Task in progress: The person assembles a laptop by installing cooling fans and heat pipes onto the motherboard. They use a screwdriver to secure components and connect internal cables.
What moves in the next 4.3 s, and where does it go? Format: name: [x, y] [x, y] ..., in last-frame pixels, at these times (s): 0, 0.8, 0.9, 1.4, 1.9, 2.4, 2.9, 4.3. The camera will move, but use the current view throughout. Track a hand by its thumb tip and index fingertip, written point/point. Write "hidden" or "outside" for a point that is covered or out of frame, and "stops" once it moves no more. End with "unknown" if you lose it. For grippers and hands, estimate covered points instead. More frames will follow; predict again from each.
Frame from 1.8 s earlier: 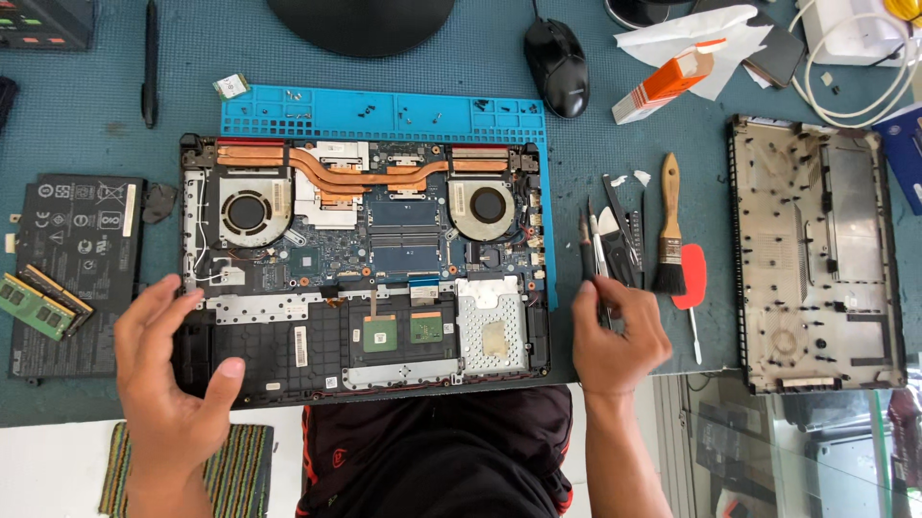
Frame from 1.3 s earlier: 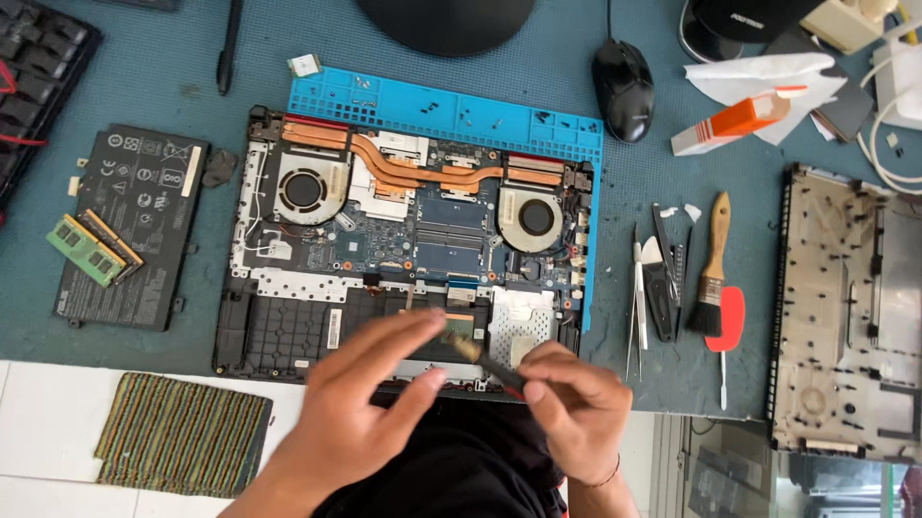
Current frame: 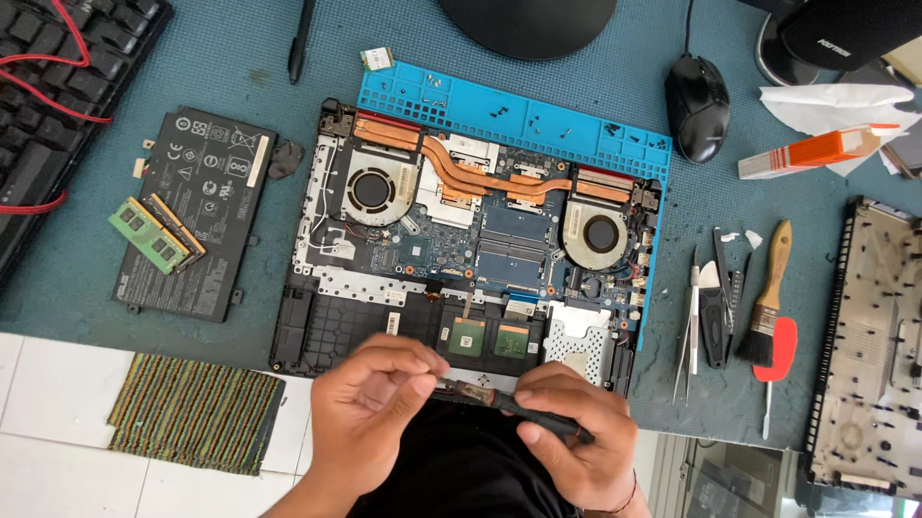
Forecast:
black and red screwdriver: [521, 411] [493, 384] [496, 381] [503, 385] [520, 399] [678, 330] [655, 315] [640, 329]
left hand: [429, 382]/[428, 372] [431, 378]/[427, 374] [433, 376]/[433, 374] [477, 384]/[472, 376] [492, 390]/[490, 395] [432, 305]/[428, 281] [374, 286]/[375, 267] [378, 268]/[370, 254]
right hand: [522, 423]/[521, 397] [482, 396]/[474, 382] [489, 392]/[473, 380] [494, 394]/[480, 373] [513, 408]/[499, 387] [676, 339]/[684, 328] [653, 332]/[650, 325] [420, 279]/[411, 266]

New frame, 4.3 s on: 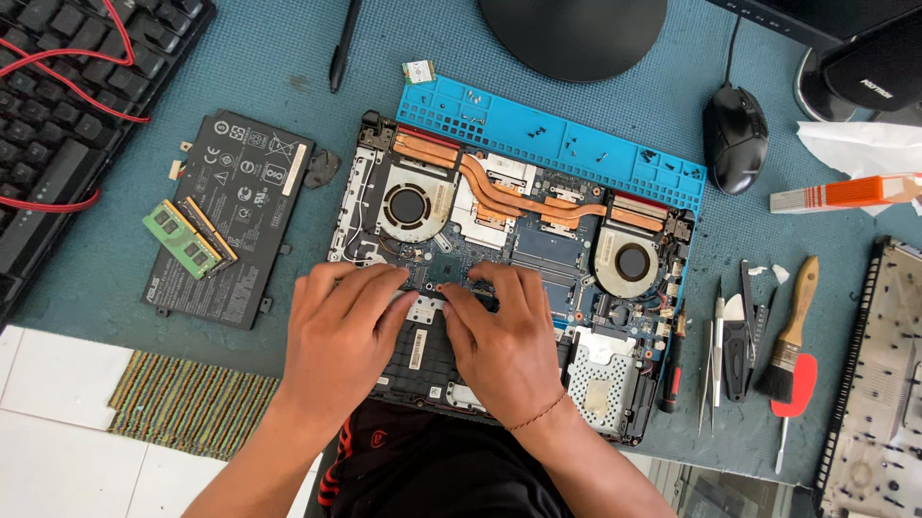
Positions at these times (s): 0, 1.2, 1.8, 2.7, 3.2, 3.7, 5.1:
left hand: [412, 289]/[406, 274] [443, 341]/[422, 304] [439, 341]/[426, 300] [435, 333]/[435, 294] [424, 318]/[415, 291] [389, 305]/[375, 301] [428, 319]/[399, 276]
right hand: [452, 301]/[444, 288] [450, 287]/[461, 296] [456, 291]/[461, 303] [448, 302]/[458, 298] [446, 294]/[446, 287] [434, 294]/[440, 298] [432, 297]/[441, 302]

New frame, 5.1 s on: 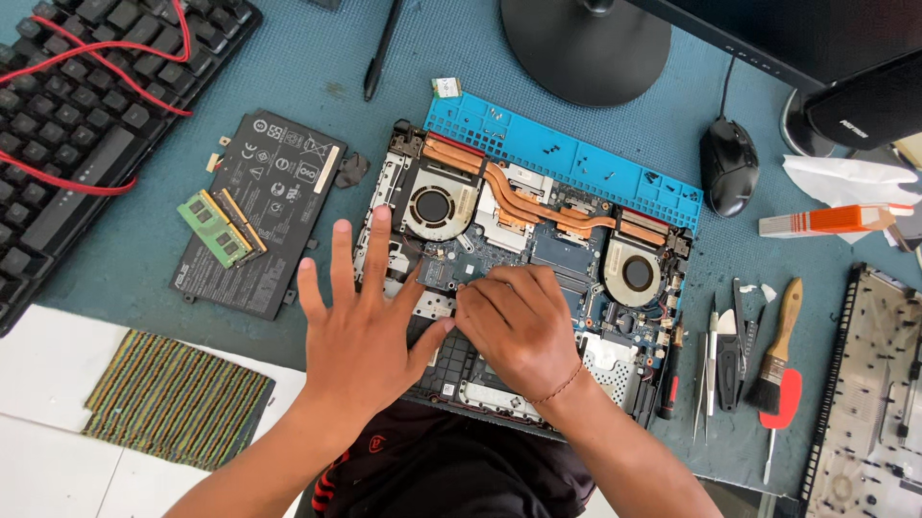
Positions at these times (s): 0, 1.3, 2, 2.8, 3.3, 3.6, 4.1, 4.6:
left hand: [448, 317]/[421, 275] [427, 297]/[418, 265] [412, 259]/[422, 226] [424, 261]/[422, 225] [431, 285]/[437, 284] [476, 283]/[490, 236] [551, 266]/[572, 193] [522, 329]/[602, 213]
right hand: [457, 294]/[465, 299] [457, 286]/[454, 285] [463, 289]/[458, 286] [456, 306]/[456, 289] [611, 297]/[625, 270] [640, 327]/[677, 274] [647, 306]/[705, 218] [657, 340]/[696, 235]

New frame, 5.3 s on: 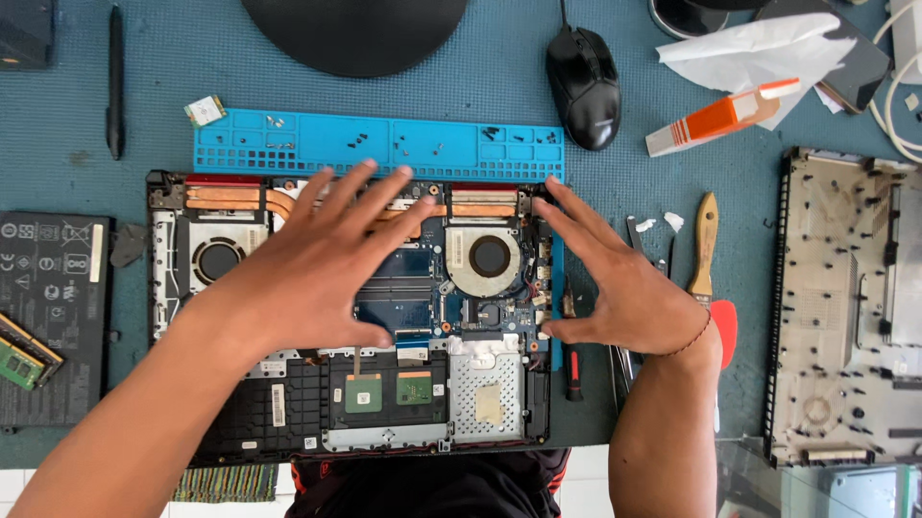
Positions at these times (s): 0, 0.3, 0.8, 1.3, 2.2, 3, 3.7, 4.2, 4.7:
left hand: [387, 354]/[429, 200] [266, 299]/[239, 222] [241, 377]/[219, 367] [267, 379]/[236, 347] [307, 394]/[290, 357] [339, 383]/[311, 336] [400, 374]/[362, 336] [387, 374]/[389, 330] [364, 342]/[355, 321]
right hand: [546, 331]/[540, 201] [561, 326]/[577, 226] [358, 400]/[362, 363] [339, 378]/[348, 337] [450, 360]/[457, 326] [528, 344]/[540, 316] [538, 346]/[552, 315] [440, 366]/[443, 340] [432, 364]/[433, 356]

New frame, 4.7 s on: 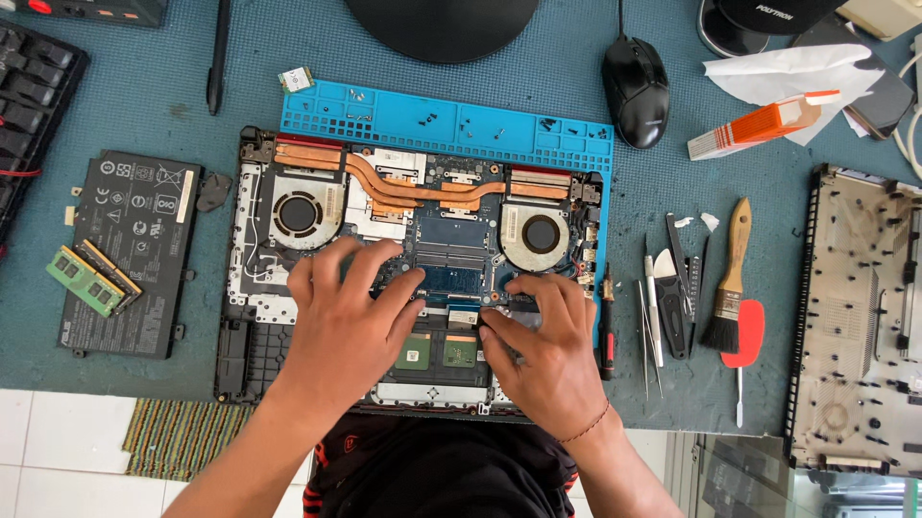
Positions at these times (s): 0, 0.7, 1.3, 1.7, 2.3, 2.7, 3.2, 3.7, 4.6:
opened laptop with fans and copper heat pipes: [412, 275] [412, 275] [408, 280] [407, 282] [402, 280] [397, 279] [392, 277] [400, 284] [410, 275]
left hand: [419, 301]/[415, 278] [306, 415]/[269, 324] [303, 418]/[262, 362] [305, 415]/[265, 382] [283, 442]/[207, 397] [270, 440]/[178, 392] [267, 436]/[165, 386] [300, 437]/[219, 403] [309, 409]/[249, 349]
right hand: [484, 324]/[485, 318] [553, 331]/[584, 292] [537, 341]/[580, 291] [543, 341]/[588, 294] [564, 333]/[585, 274] [507, 293]/[492, 265] [499, 287]/[476, 253] [477, 301]/[466, 270] [461, 318]/[430, 292]

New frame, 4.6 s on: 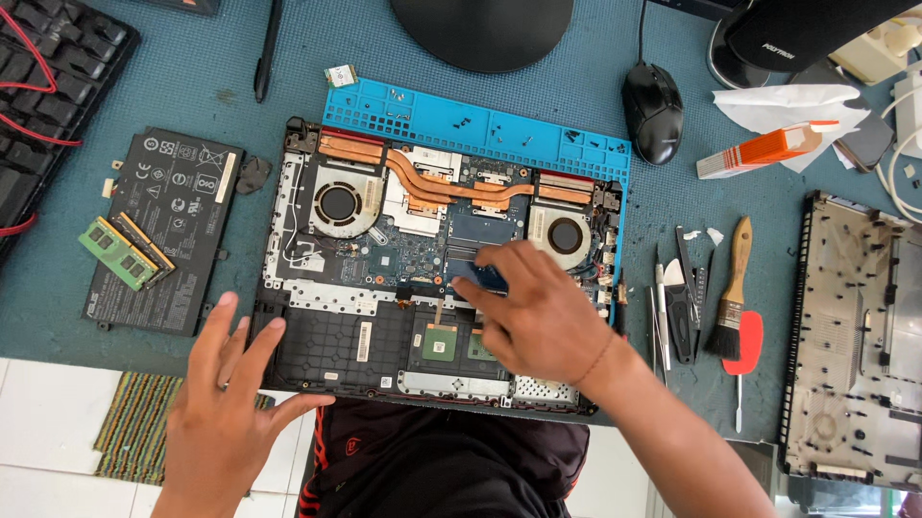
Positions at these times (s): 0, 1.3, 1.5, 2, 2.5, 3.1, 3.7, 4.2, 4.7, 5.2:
left hand: [330, 395]/[277, 330] [468, 299]/[446, 289] [452, 286]/[437, 259] [355, 244]/[314, 181] [364, 254]/[327, 192] [371, 258]/[334, 197] [379, 273]/[339, 202] [509, 295]/[485, 231] [504, 286]/[483, 231] [499, 280]/[470, 227]
right hand: [487, 310]/[458, 284] [483, 297]/[485, 236] [490, 289]/[496, 233] [617, 250]/[626, 220] [603, 268]/[616, 233] [608, 263]/[611, 250] [608, 265]/[614, 250] [567, 247]/[569, 223] [515, 252]/[508, 233] [508, 252]/[501, 226]

